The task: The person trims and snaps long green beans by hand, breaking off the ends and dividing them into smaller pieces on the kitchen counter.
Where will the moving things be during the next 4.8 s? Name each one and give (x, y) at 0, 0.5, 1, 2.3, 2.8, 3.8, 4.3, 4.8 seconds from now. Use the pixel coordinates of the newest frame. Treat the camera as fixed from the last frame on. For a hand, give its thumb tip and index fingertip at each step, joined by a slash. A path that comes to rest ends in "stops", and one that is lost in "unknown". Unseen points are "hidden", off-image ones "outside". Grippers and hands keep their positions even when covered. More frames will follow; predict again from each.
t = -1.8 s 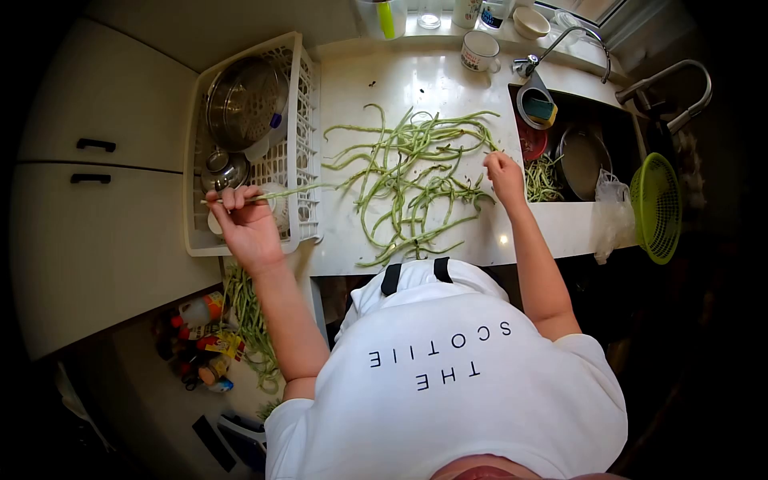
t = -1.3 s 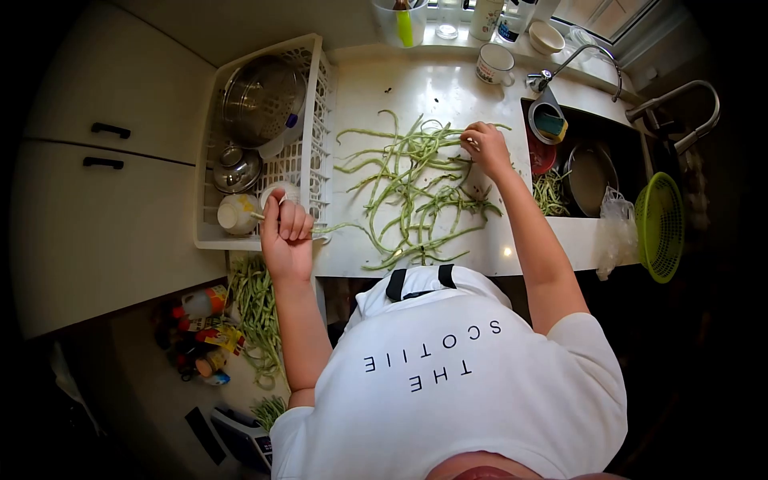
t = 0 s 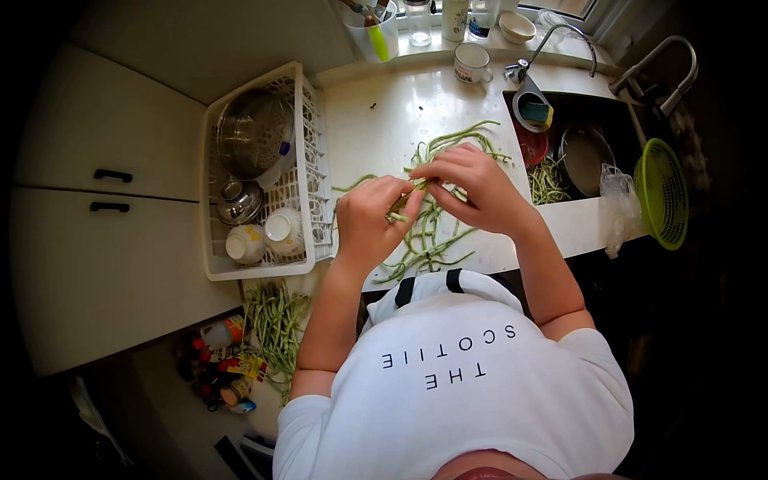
bunch of long green beans: (398, 211) (404, 216) (414, 235) (397, 165) (296, 161) (301, 175) (299, 172) (293, 181)
left hand: (416, 195)/(410, 192) (418, 210)/(411, 207) (427, 211)/(426, 208) (389, 144)/(403, 148) (193, 150)/(199, 144) (219, 154)/(225, 138) (216, 153)/(217, 156) (190, 167)/(201, 183)
right hand: (433, 190)/(428, 180) (436, 194)/(435, 188) (435, 201)/(430, 205) (423, 195)/(405, 172) (432, 175)/(417, 175) (408, 207)/(400, 197) (408, 203)/(398, 203) (441, 161)/(428, 168)

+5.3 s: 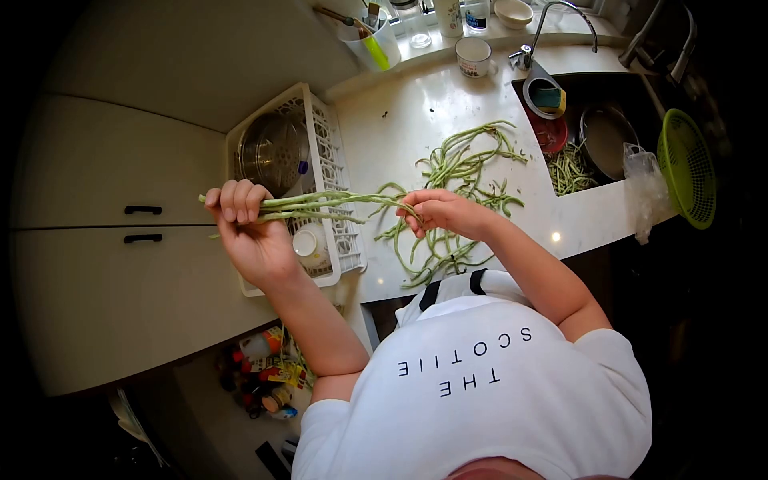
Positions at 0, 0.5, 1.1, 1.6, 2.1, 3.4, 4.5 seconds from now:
bunch of long green beans: (294, 205) (299, 204) (343, 190) (378, 186) (372, 186) (351, 254) (419, 212)
left hand: (212, 199)/(214, 209) (215, 198)/(223, 208) (274, 150)/(302, 153) (293, 151)/(315, 139) (290, 160)/(293, 155) (309, 225)/(325, 208) (421, 214)/(423, 194)
right hand: (415, 210)/(401, 216) (423, 199)/(418, 206) (443, 149)/(428, 165) (413, 195)/(421, 195) (418, 192)/(421, 197) (523, 158)/(524, 150) (443, 194)/(440, 189)

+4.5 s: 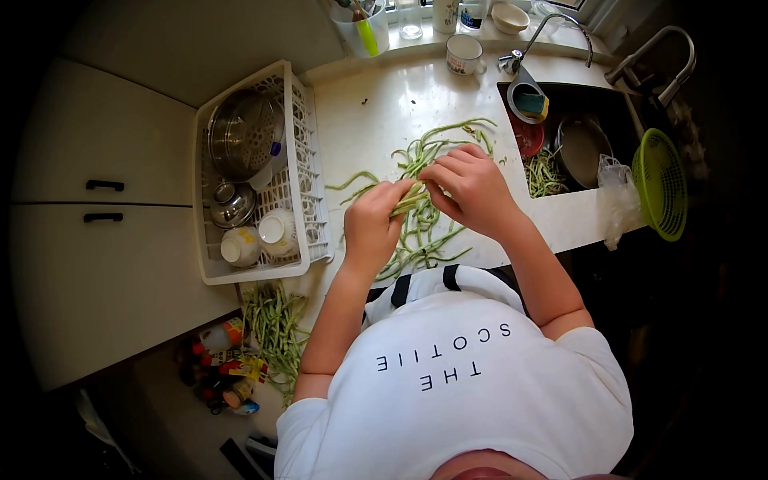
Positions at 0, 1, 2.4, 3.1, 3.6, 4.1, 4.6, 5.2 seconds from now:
bunch of long green beans: (406, 202) (348, 192) (309, 216) (286, 245) (298, 245) (307, 236) (338, 229) (371, 216)
loose pile of long green beans: (426, 192) (426, 192) (426, 192) (418, 181) (423, 171) (433, 164) stops
single long green bean: hidden hidden hidden hidden hidden (474, 173) (448, 175) (417, 187)
left hand: (406, 204)/(411, 184) (326, 165)/(347, 161) (257, 203)/(274, 196) (237, 227)/(249, 218) (249, 224)/(261, 214) (270, 205)/(290, 193) (346, 201)/(355, 188) (372, 207)/(388, 183)
right hand: (433, 186)/(431, 180) (519, 146)/(522, 134) (493, 176)/(489, 179) (425, 198)/(405, 180) (437, 140)/(442, 124) (486, 153)/(480, 158) (459, 170)/(455, 173) (472, 169)/(448, 183)

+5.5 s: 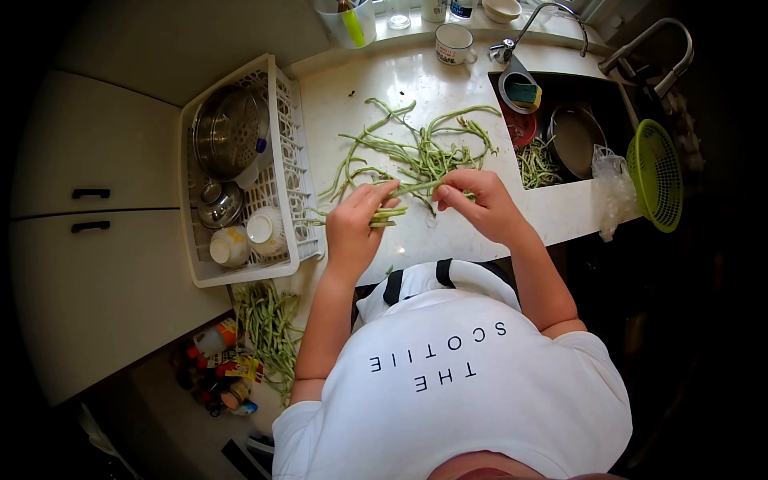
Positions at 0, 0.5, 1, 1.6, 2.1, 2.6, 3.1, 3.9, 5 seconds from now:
bunch of long green beans: (374, 217) (390, 219) (309, 209) (294, 209) (293, 210) (297, 223) (308, 240) (349, 210) (340, 212)
single long green bean: (410, 188) (409, 195) (345, 187) (334, 195) (335, 197) hidden hidden hidden hidden
single long green bean: hidden hidden hidden hidden (389, 180) (389, 180) (374, 178) (333, 180) (329, 174)
left hand: (392, 203)/(397, 184) (403, 203)/(403, 196) (274, 181)/(287, 168) (237, 194)/(239, 185) (240, 195)/(242, 186) (236, 207)/(243, 197) (297, 202)/(306, 196) (364, 187)/(373, 188) (336, 186)/(359, 193)
right hand: (441, 193)/(440, 199) (424, 202)/(424, 192) (417, 199)/(404, 204) (438, 206)/(429, 205) (444, 207)/(436, 213) (444, 209)/(448, 215) (405, 192)/(401, 183) (403, 208)/(393, 194) (496, 145)/(487, 139)

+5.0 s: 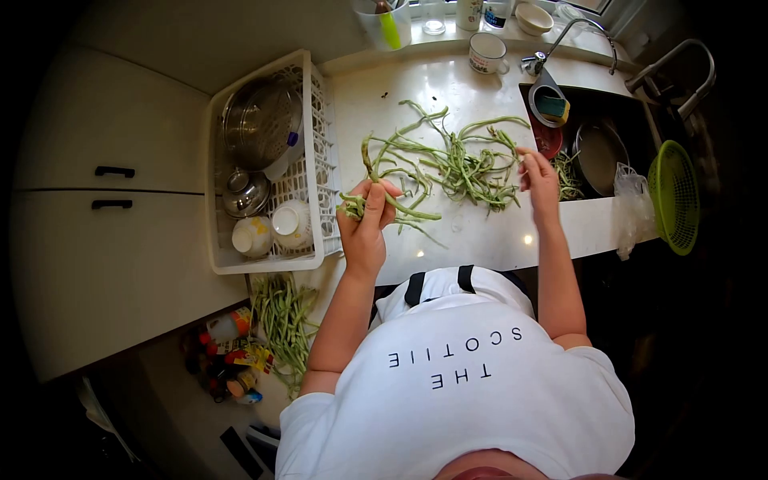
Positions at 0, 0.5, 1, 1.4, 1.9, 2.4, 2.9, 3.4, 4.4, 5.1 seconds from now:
bunch of long green beans: (374, 210) (404, 215) (420, 228) (414, 222) (401, 214) (367, 225) (377, 222) (367, 209) (340, 238) (381, 241)
single long green bean: (372, 172) (434, 189) (435, 215) (435, 217) (436, 215) hidden hidden hidden hidden hidden
single long green bean: hidden hidden hidden hidden hidden hidden (471, 183) (390, 189) (356, 218) hidden
left hand: (373, 184)/(393, 193) (424, 201)/(422, 215) (433, 221)/(425, 218) (435, 211)/(434, 206) (421, 204)/(430, 204) (340, 195)/(357, 197) (389, 192)/(406, 195) (371, 175)/(390, 177) (349, 215)/(368, 219) (354, 214)/(376, 219)
right hand: (526, 157)/(517, 150) (473, 175)/(468, 144) (444, 220)/(444, 214) (468, 186)/(468, 211) (456, 215)/(443, 226) (530, 170)/(534, 164) (472, 187)/(467, 185) (459, 212)/(434, 221) (562, 199)/(568, 184) (445, 255)/(445, 261)

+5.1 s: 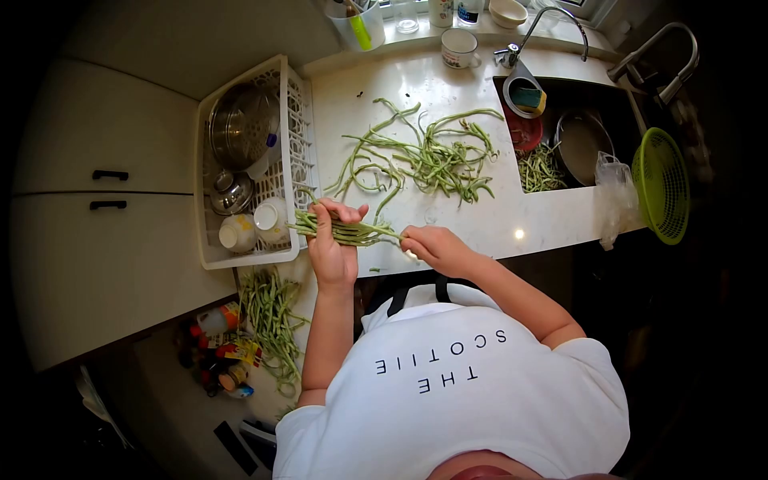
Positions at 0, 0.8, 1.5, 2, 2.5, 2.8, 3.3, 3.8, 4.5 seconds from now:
bunch of long green beans: (342, 230) (293, 237) (339, 188) (362, 180) (329, 176) (320, 177) (379, 209) (312, 173) (334, 187)
single long green bean: (394, 190) (370, 178) (366, 202) (365, 207) (358, 171) (348, 171) (389, 183) hidden hidden
left hand: (314, 205)/(334, 209) (282, 203)/(288, 197) (364, 172)/(372, 168) (383, 172)/(386, 175) (346, 154)/(358, 146) (338, 153)/(346, 147) (397, 187)/(398, 181) (302, 151)/(316, 149) (332, 158)/(345, 155)
right hand: (407, 244)/(409, 250) (390, 190)/(387, 187) (414, 151)/(401, 139) (399, 173)/(397, 179) (403, 160)/(381, 178) (403, 196)/(396, 218) (416, 183)/(420, 193) (528, 138)/(530, 125) (443, 121)/(444, 120)

